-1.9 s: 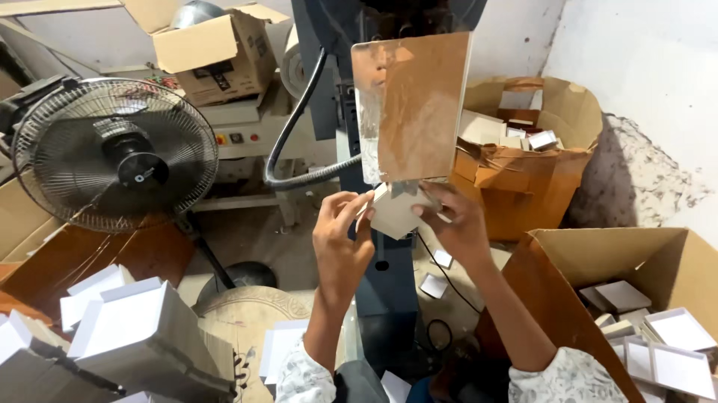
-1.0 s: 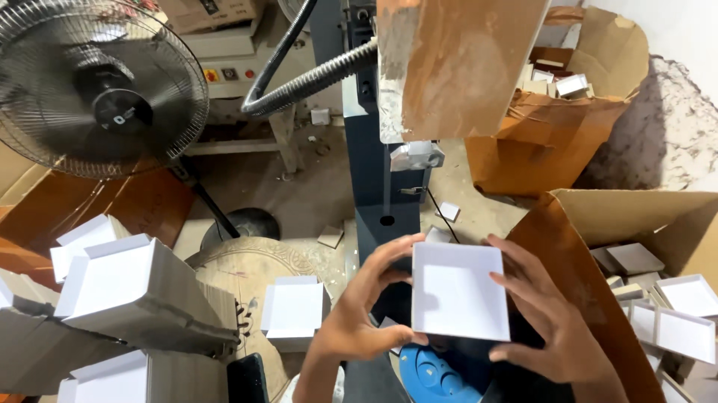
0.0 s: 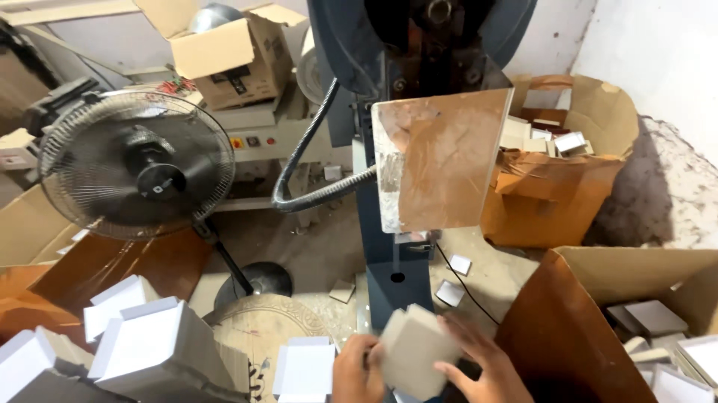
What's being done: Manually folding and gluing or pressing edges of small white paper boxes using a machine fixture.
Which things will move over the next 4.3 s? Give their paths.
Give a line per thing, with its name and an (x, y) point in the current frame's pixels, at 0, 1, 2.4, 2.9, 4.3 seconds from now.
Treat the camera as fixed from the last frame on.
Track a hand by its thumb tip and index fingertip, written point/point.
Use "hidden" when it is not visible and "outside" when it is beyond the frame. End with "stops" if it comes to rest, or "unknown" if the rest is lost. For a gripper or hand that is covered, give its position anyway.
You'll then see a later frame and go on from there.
small white paper box: (417, 351) (441, 239) (412, 246) (422, 262) (704, 402)
left hand: (374, 345)/(375, 344) (409, 252)/(416, 240) (381, 248)/(380, 231) (404, 291)/(366, 236) (328, 374)/(321, 378)
right hand: (440, 365)/(444, 317) (449, 252)/(453, 219) (443, 243)/(446, 220) (448, 282)/(442, 255) (634, 401)/(662, 366)

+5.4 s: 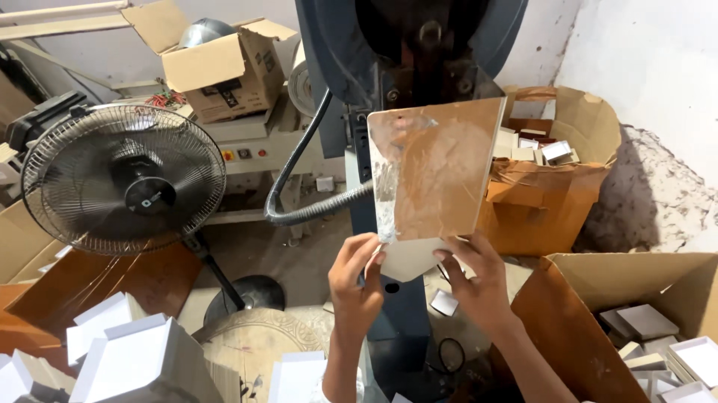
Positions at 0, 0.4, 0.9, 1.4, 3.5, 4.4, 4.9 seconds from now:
small white paper box: (411, 255) (429, 246) (410, 247) (408, 255) hidden hidden hidden
small white paper box: (300, 380) (300, 380) (300, 380) (300, 380) (298, 378) (418, 253) (422, 245)
left hand: (379, 253)/(380, 237) (392, 264)/(403, 243) (388, 255)/(394, 239) (378, 253)/(379, 238) (331, 378)/(315, 385) (384, 246)/(380, 231) (393, 251)/(396, 238)

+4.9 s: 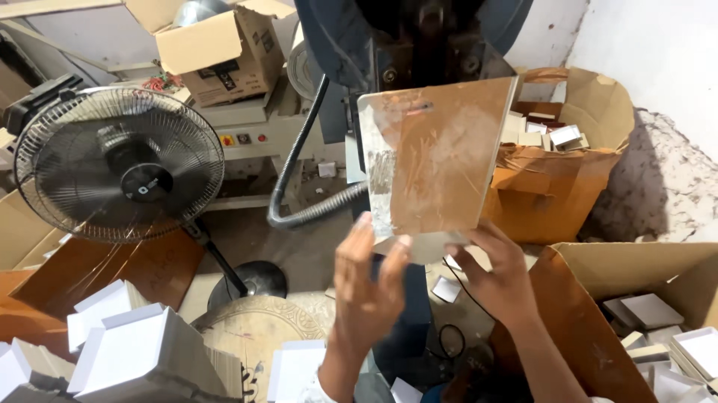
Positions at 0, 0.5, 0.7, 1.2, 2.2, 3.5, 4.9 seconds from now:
small white paper box: (421, 243) (410, 253) (422, 246) (411, 256) (423, 304) (709, 394) (709, 394)
small white paper box: (297, 372) (297, 372) (297, 372) (297, 372) (297, 372) (303, 370) (429, 283)
left hand: (390, 249)/(393, 236) (379, 247)/(377, 232) (391, 252)/(395, 239) (377, 255)/(379, 236) (401, 344)/(364, 255) (327, 379)/(323, 381) (394, 295)/(390, 272)
right hand: (448, 252)/(449, 233) (443, 248)/(442, 229) (445, 253)/(453, 232) (439, 251)/(444, 228) (452, 324)/(435, 315) (606, 399)/(635, 363) (458, 290)/(472, 255)

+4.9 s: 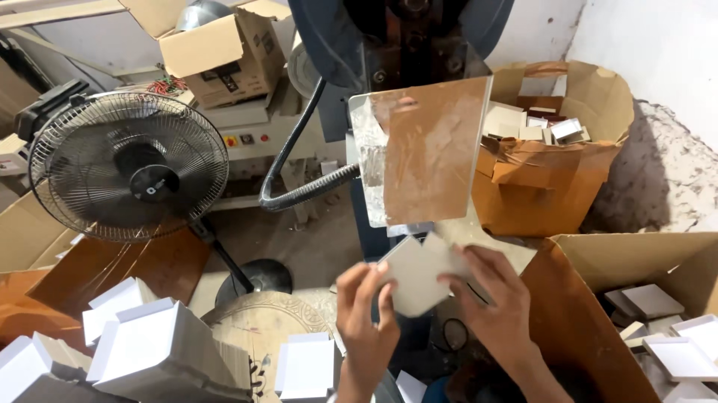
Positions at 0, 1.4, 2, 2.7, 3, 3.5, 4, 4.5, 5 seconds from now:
small white paper box: (417, 273) (414, 240) (389, 272) (396, 247) (414, 245) (398, 247) (405, 308) (433, 356) (521, 364)
left hand: (386, 286)/(381, 263) (384, 258)/(396, 244) (362, 291)/(367, 278) (365, 250)/(368, 233) (380, 252)/(389, 239) (371, 248)/(370, 231) (392, 330)/(367, 256) outside/(385, 300) (408, 396)/(378, 328)
right hand: (448, 280)/(459, 246) (433, 257)/(439, 230) (420, 237)/(419, 218) (433, 243)/(437, 228) (433, 249)/(439, 228) (428, 243)/(432, 226) (441, 328)/(424, 318) outside/(469, 314) outside/(566, 340)

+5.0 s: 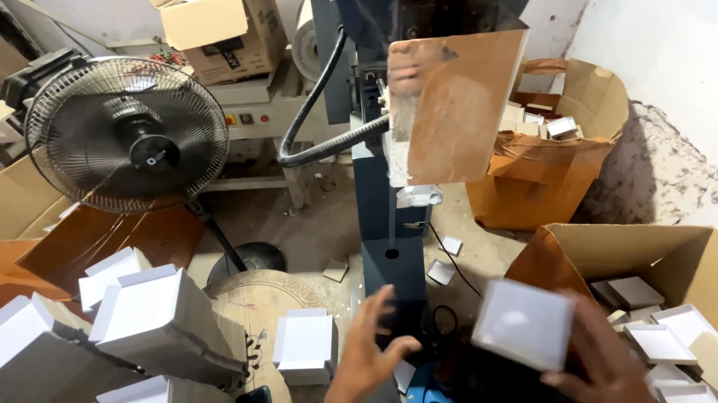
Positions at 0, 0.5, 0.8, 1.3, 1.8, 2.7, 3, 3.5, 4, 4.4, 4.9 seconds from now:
small white paper box: (523, 325) (688, 356) (688, 356) (688, 356) (688, 356) (688, 356) (688, 356) (688, 356) (688, 356) (688, 356) hidden
small white paper box: (304, 339) (304, 339) (431, 313) (431, 210) (438, 203) (428, 209) (433, 199) (428, 208) (452, 314) (575, 310) outside
left hand: (415, 354)/(387, 294) (329, 343)/(327, 343) (393, 303)/(393, 293) (390, 208)/(402, 189) (396, 205)/(402, 188) (394, 212)/(397, 186) (399, 210)/(405, 192) (409, 231)/(380, 191) (424, 353)/(404, 260) (405, 338)/(377, 292) (334, 336)/(330, 336)
right hand: (551, 386)/(561, 309) (561, 352)/(579, 317) (442, 325)/(452, 280) (454, 212)/(455, 188) (457, 205)/(469, 178) (447, 208)/(451, 186) (455, 210)/(465, 178) (449, 224)/(450, 198) (474, 363)/(475, 287) (558, 364)/(579, 300) (556, 338)/(573, 303)

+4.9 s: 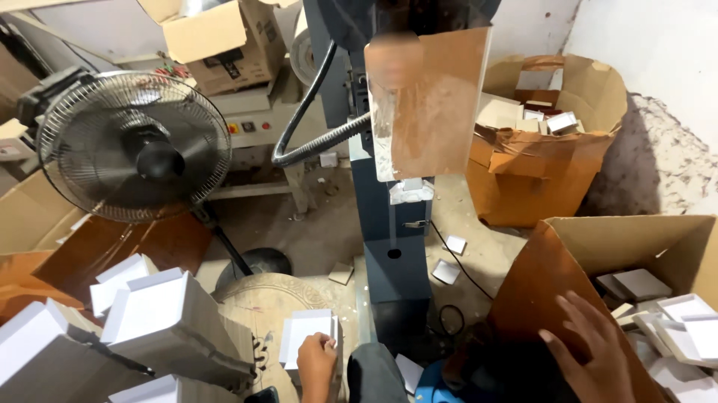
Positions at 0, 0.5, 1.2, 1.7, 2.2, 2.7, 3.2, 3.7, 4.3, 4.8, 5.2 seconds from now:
small white paper box: (307, 338) (419, 317) (413, 208) (410, 200) (409, 208) (416, 195) (404, 205) (409, 210) (415, 248) (445, 281) (475, 291)
left hand: (332, 340)/(328, 341) (374, 311)/(373, 306) (379, 209)/(386, 189) (386, 207)/(395, 186) (381, 209)/(384, 189) (388, 209)/(396, 190) (379, 207)/(380, 187) (381, 210)/(383, 192) (407, 270)/(379, 208) (420, 328)/(391, 238) (438, 341)/(414, 252)
right hand: (547, 334)/(563, 299) (440, 334)/(440, 287) (437, 213)/(438, 186) (434, 210)/(433, 182) (432, 212)/(431, 187) (432, 213)/(435, 181) (427, 205)/(430, 180) (430, 213)/(432, 188) (442, 269)/(429, 246) (466, 328)/(460, 266) (496, 341)/(490, 253)

